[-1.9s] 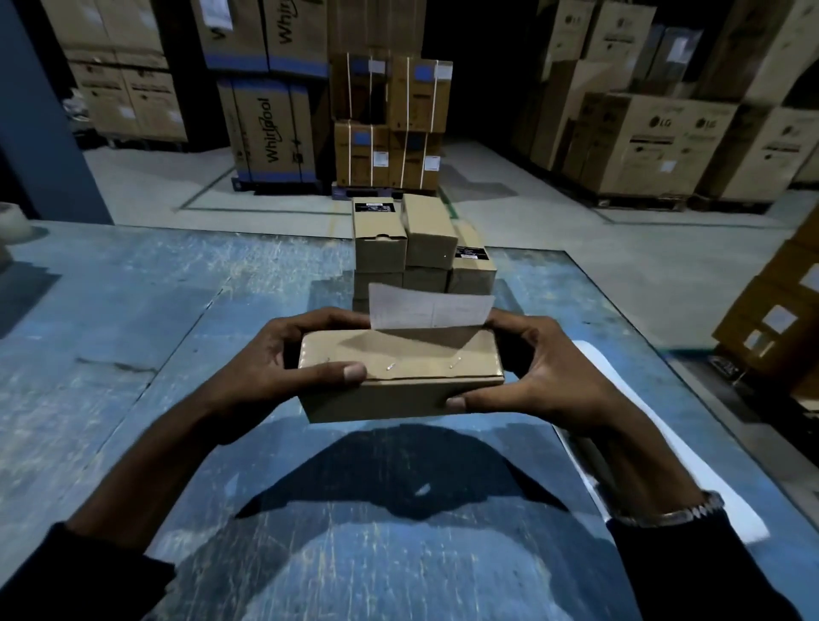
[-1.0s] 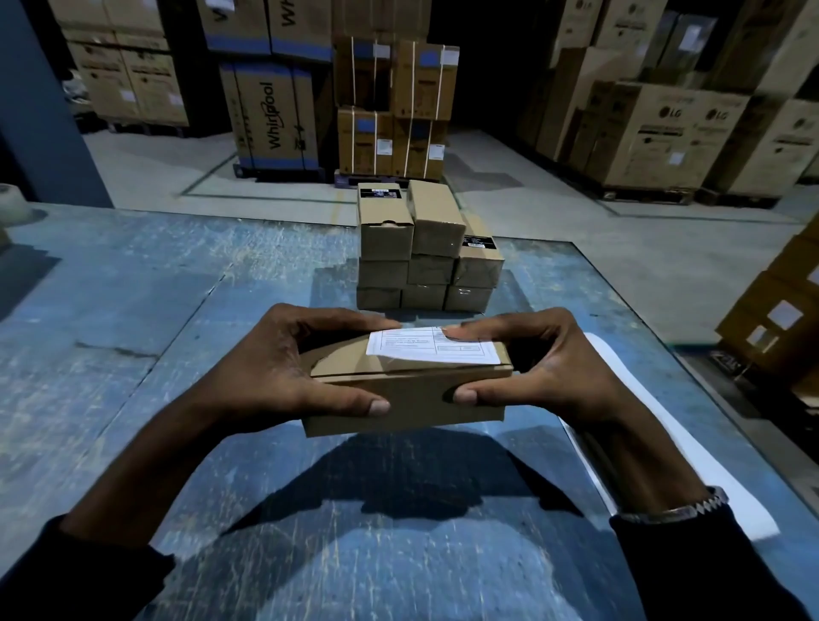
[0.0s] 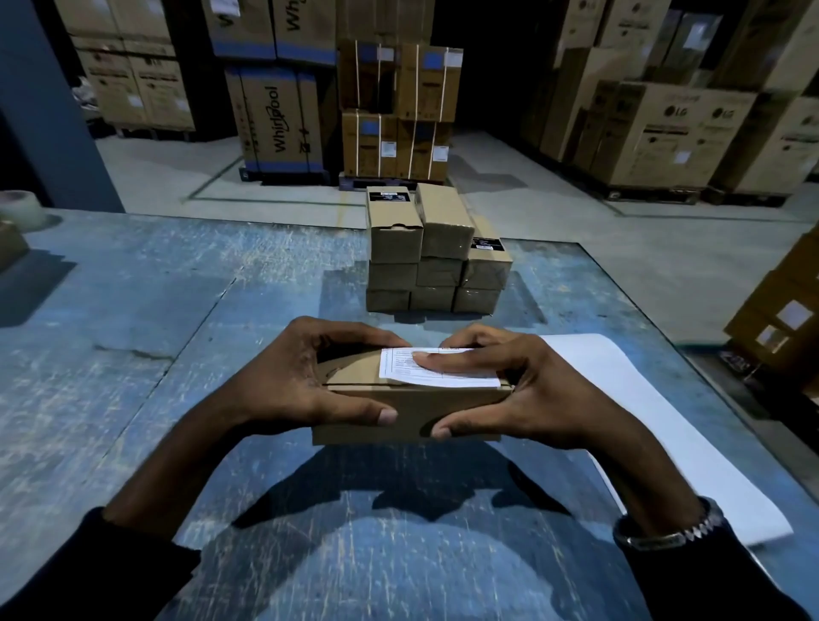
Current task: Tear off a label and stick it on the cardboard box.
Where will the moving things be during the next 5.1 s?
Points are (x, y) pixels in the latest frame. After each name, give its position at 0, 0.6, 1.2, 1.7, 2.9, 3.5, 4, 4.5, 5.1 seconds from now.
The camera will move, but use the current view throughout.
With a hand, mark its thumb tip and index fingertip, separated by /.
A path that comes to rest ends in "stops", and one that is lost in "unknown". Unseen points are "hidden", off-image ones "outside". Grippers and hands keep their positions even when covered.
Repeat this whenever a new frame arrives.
small cardboard box with black sticker: (408, 396) (412, 392) (432, 388) (428, 396) (421, 404) (430, 403) stops
white shipping label: (438, 368) (441, 362) (459, 362) (449, 362) (440, 378) (449, 375) (452, 378) (450, 380) (445, 381)
left hand: (391, 414)/(406, 340) (386, 408)/(408, 340) (425, 421)/(437, 342) (414, 415)/(422, 315) (424, 421)/(420, 356) (431, 395)/(425, 356) (425, 372)/(426, 362) (418, 383)/(425, 361) (421, 403)/(423, 363)
right hand: (447, 432)/(422, 355) (452, 420)/(433, 328) (475, 404)/(459, 346) (475, 398)/(461, 358) (445, 334)/(434, 324) (472, 395)/(457, 348) (476, 368)/(483, 321) (484, 397)/(451, 347) (446, 359)/(451, 318)

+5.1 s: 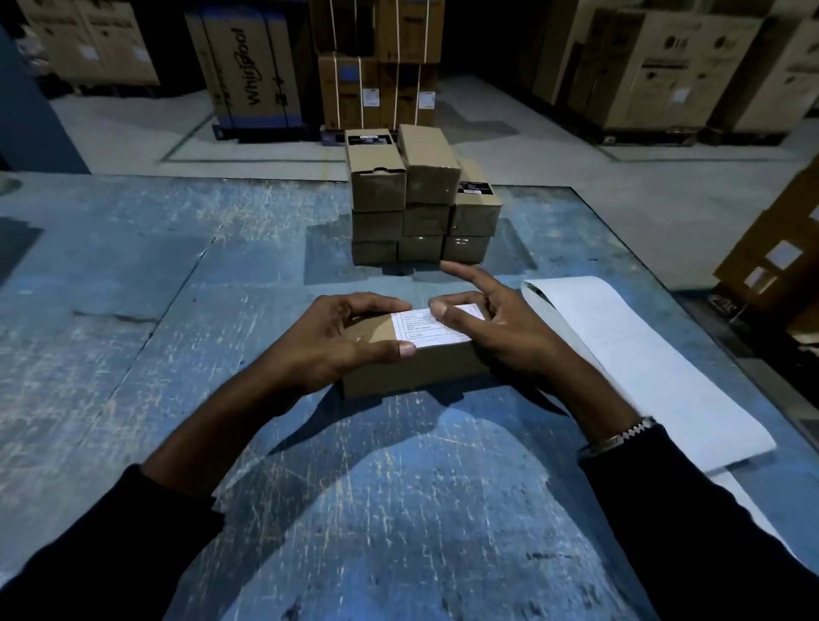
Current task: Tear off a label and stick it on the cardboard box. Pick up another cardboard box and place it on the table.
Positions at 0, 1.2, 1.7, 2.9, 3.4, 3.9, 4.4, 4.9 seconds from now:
small cardboard box with black sticker: (417, 352) (407, 341) (390, 353) (42, 396) stops
white shipping label: (434, 328) (438, 335) (410, 345) (78, 343) stops
small cardboard box with black sticker: (376, 170) (376, 170) (376, 170) (376, 170) (379, 158) (354, 156) (373, 320) (411, 336)
left hand: (409, 348)/(411, 310) (393, 361)/(411, 323) (396, 373)/(392, 301) (244, 355)/(210, 327) (424, 142)/(346, 136) (367, 128)/(335, 145) (299, 275)/(334, 306) (367, 334)/(365, 325)
right hand: (434, 305)/(438, 264) (503, 249)/(452, 292) (477, 260)/(430, 298) (387, 366)/(382, 356) (451, 337)/(442, 331) (443, 317)/(439, 312) (410, 329)/(429, 239) (456, 356)/(438, 297)

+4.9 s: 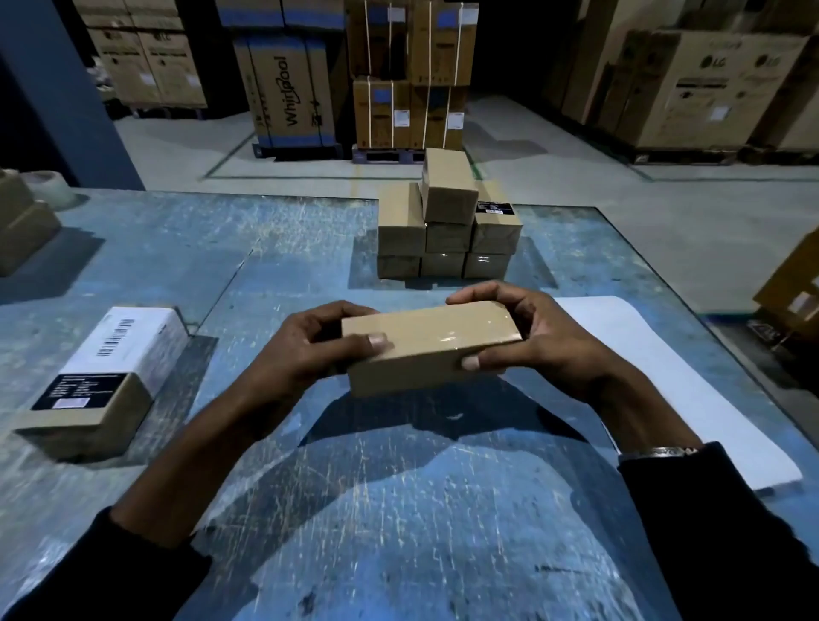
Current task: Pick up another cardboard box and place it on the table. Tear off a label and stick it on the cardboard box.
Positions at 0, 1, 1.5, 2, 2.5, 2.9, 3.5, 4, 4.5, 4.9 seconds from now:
small cardboard box with black sticker: (430, 347) (453, 448) (451, 440) (429, 404) (420, 409) stops
folded strip of shipping labels: (676, 388) (676, 388) (676, 388) (676, 388) (666, 444) (670, 433) (616, 325) (593, 344) (629, 376) (656, 399)
white shipping label: hidden hidden hidden hidden hidden hidden (692, 495) (639, 492) (693, 498) (751, 566)
left hand: (389, 343)/(387, 335) (416, 418)/(395, 403) (420, 461)/(427, 374) (413, 437)/(378, 370) (705, 563)/(641, 535) (719, 567)/(642, 471) (703, 469)/(658, 394) (694, 454)/(648, 389) (695, 478)/(653, 437) (736, 551)/(694, 474)
right hand: (472, 368)/(458, 311) (433, 356)/(451, 326) (479, 325)/(475, 325) (480, 436)/(460, 359) (799, 554)/(734, 443) (806, 471)/(785, 431) (652, 152)/(661, 167) (579, 243)/(598, 228) (687, 457)/(672, 418) outside/(716, 509)

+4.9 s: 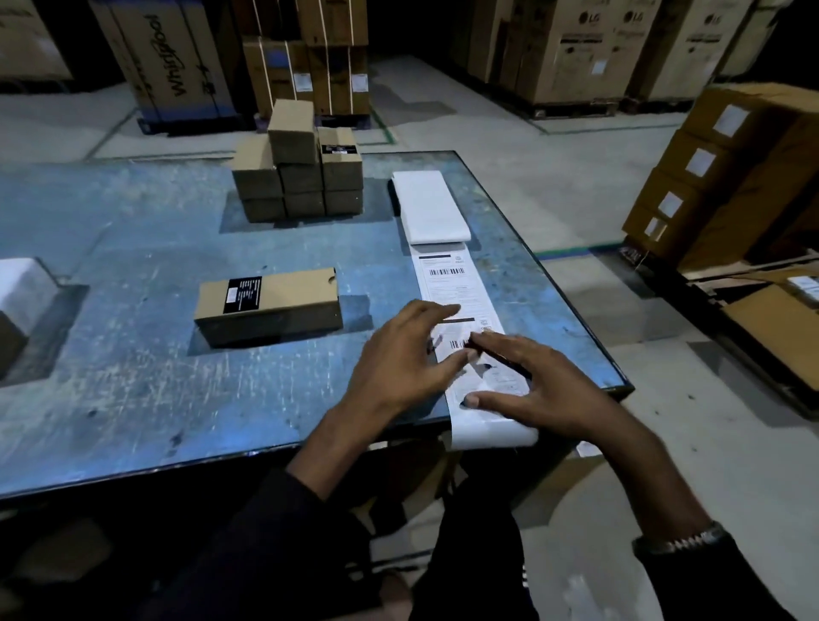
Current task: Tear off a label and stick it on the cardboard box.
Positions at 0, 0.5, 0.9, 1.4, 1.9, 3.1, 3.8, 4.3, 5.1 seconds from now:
white shipping label: (480, 359) (480, 366) (486, 368) (485, 367) (481, 361) (494, 346) (533, 249) (442, 210) (280, 301)
left hand: (468, 350)/(456, 314) (467, 426)/(467, 436) (474, 427)/(476, 418) (467, 428)/(469, 414) (466, 437)/(466, 417) (479, 407)/(477, 397) (480, 412)/(481, 395) (437, 347)/(439, 357) (241, 281)/(248, 293)
right hand: (470, 400)/(469, 333) (476, 408)/(460, 377) (478, 424)/(466, 395) (472, 402)/(464, 394) (482, 369)/(482, 376) (512, 308)/(513, 319) (585, 217)/(579, 225) (495, 194)/(492, 200) (270, 321)/(278, 309)

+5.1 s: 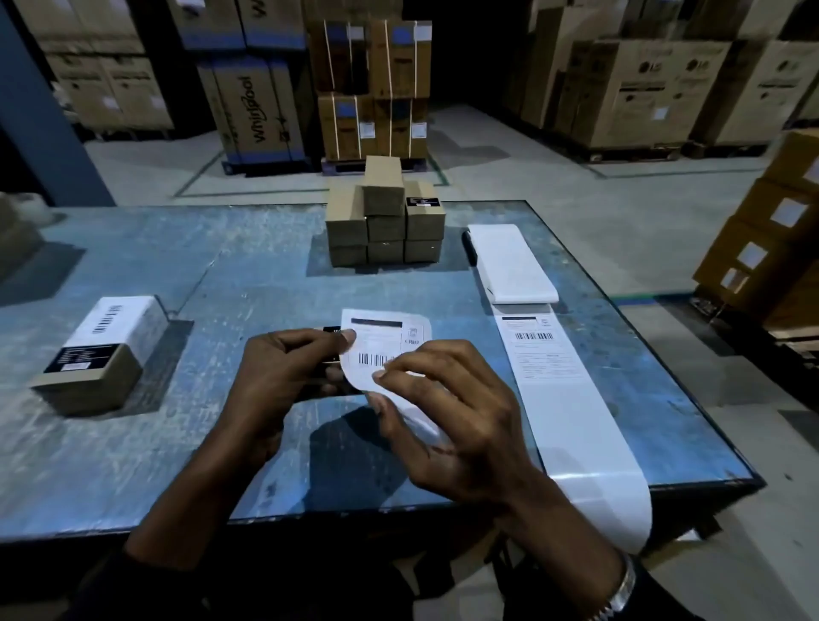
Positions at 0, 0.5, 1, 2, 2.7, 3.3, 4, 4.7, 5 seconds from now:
white shipping label: (388, 361) (404, 310) (386, 312) (388, 333) (392, 342) stops
left hand: (347, 337)/(353, 348) (361, 278)/(372, 289) (346, 276)/(352, 280) (361, 295)/(354, 298) (348, 306)/(349, 312) (350, 311)/(350, 319) stops
right hand: (386, 386)/(393, 373) (437, 340)/(459, 326) (423, 357)/(428, 378) (425, 369)/(424, 377) (432, 378)/(430, 388) (430, 380)/(432, 395) (430, 384)/(430, 398) (431, 382)/(428, 392) (428, 382)/(425, 393)

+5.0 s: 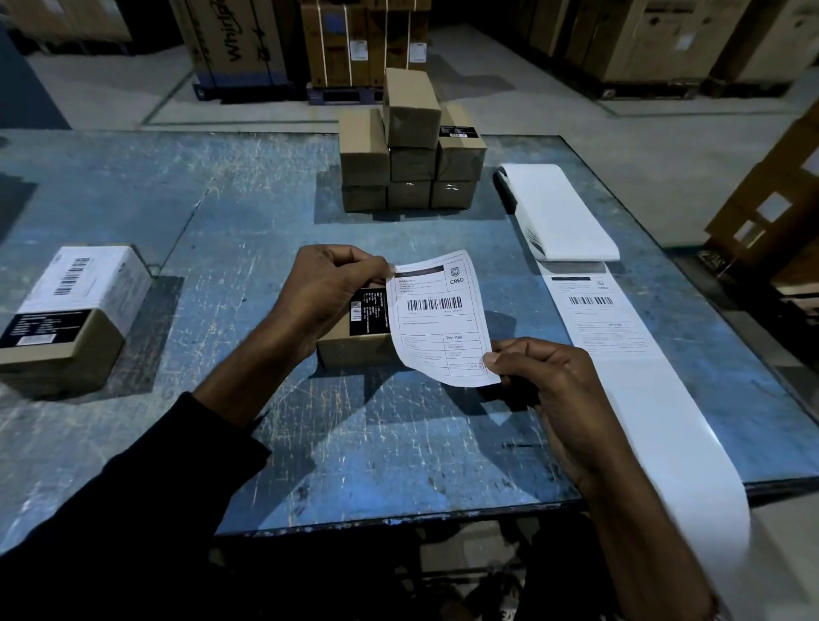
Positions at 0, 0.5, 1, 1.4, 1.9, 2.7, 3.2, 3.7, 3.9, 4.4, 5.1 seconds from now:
left hand: (386, 270)/(383, 280) (389, 275)/(387, 284) (388, 270)/(386, 283) (392, 268)/(388, 283) (370, 245)/(381, 281) (354, 231)/(378, 286) stops
right hand: (487, 362)/(493, 379) (486, 361)/(487, 375) (541, 276)/(533, 293) (394, 336)/(417, 282) (346, 323)/(381, 271) (366, 321)/(404, 271) (397, 294)/(451, 262) (367, 329)/(405, 272) (386, 338)/(422, 282) (427, 291)/(464, 244) (379, 311)/(419, 247)

